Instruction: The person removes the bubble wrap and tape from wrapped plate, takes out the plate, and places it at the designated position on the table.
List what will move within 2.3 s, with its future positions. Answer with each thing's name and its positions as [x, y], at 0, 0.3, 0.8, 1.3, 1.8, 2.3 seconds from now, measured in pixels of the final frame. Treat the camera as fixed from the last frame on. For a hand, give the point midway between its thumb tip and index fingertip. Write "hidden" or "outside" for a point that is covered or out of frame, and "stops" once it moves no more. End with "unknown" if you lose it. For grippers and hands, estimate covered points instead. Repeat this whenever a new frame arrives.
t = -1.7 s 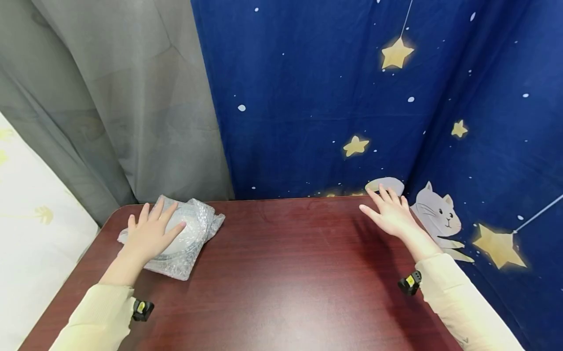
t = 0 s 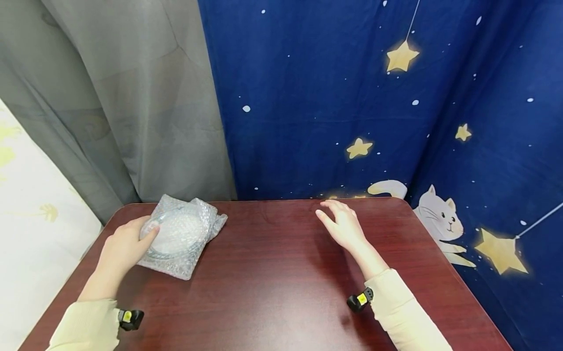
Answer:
left hand: [147, 223] [142, 224] [137, 225] [129, 222] [127, 225] [126, 227]
right hand: [315, 208] [303, 210] [280, 215] [261, 217] [244, 219] [227, 222]

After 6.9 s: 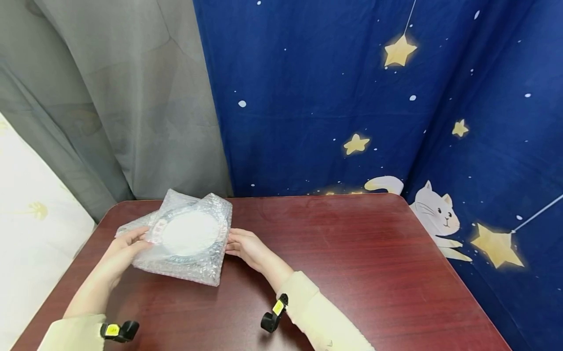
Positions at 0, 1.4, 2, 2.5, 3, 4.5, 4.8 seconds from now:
white plate with teal lettered rim: [189, 233] [234, 237] [257, 242] [271, 245] [279, 247] [286, 245] [286, 244]
clear bubble wrap sheet: [187, 239] [233, 243] [257, 247] [270, 252] [278, 252] [287, 251] [287, 250]
left hand: [145, 236] [191, 242] [217, 246] [230, 249] [239, 250] [251, 248] [252, 248]
right hand: [219, 234] [264, 234] [286, 241] [298, 248] [304, 249] [310, 246] [309, 245]

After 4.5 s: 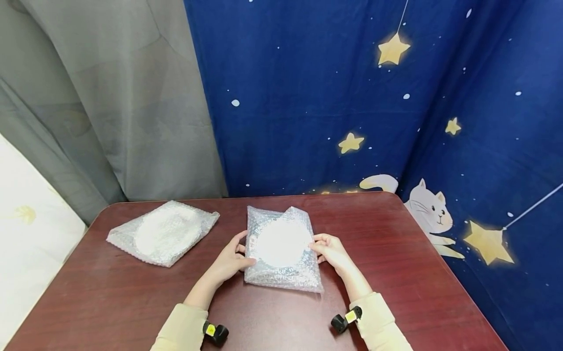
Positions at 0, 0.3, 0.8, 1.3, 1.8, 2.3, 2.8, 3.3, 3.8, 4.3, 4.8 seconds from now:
right hand: [305, 244] [305, 243] [304, 240] [303, 243] [301, 247] [295, 252] [295, 258] stops

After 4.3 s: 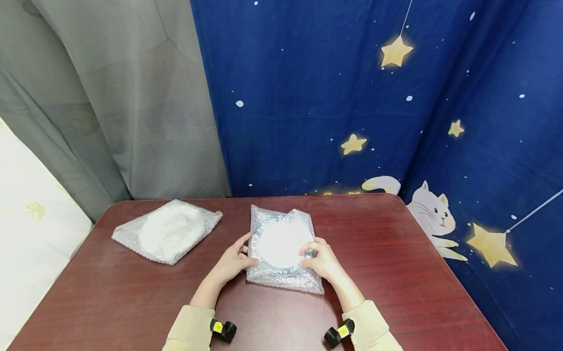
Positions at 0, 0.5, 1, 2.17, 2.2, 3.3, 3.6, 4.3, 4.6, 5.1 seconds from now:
right hand: [297, 261] [297, 261] [298, 261] [295, 261] [295, 261] [295, 260] [294, 258] [291, 251] [292, 248] [294, 245]

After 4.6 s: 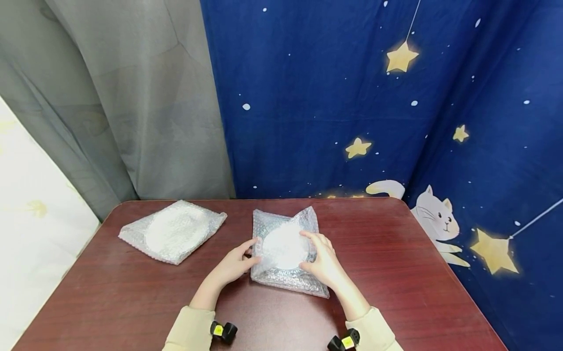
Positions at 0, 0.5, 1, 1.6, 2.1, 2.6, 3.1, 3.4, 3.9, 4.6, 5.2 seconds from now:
left hand: [255, 249] [258, 253] [253, 248] [234, 237] [223, 236] [216, 235] [211, 238] [208, 239] [205, 242] [206, 246] [200, 250]
right hand: [295, 250] [297, 247] [306, 239] [326, 230] [335, 229] [333, 233] [334, 240] [333, 242] [333, 248] [334, 254] [335, 257]

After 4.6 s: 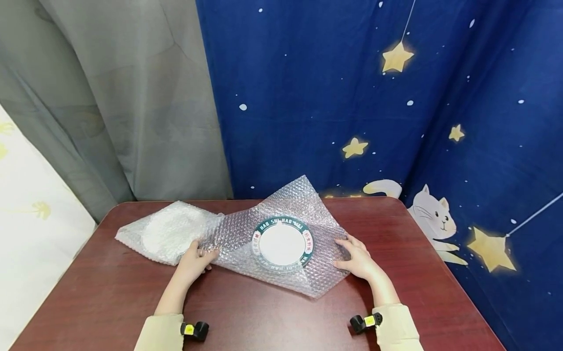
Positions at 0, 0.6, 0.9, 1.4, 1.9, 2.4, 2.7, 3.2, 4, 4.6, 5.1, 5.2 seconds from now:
left hand: [203, 246] [198, 250] [198, 249] [209, 261] [210, 270] stops
right hand: [331, 253] [332, 256] [335, 257] [338, 258] [340, 259] [336, 260] [330, 258] [319, 253] [305, 249] stops

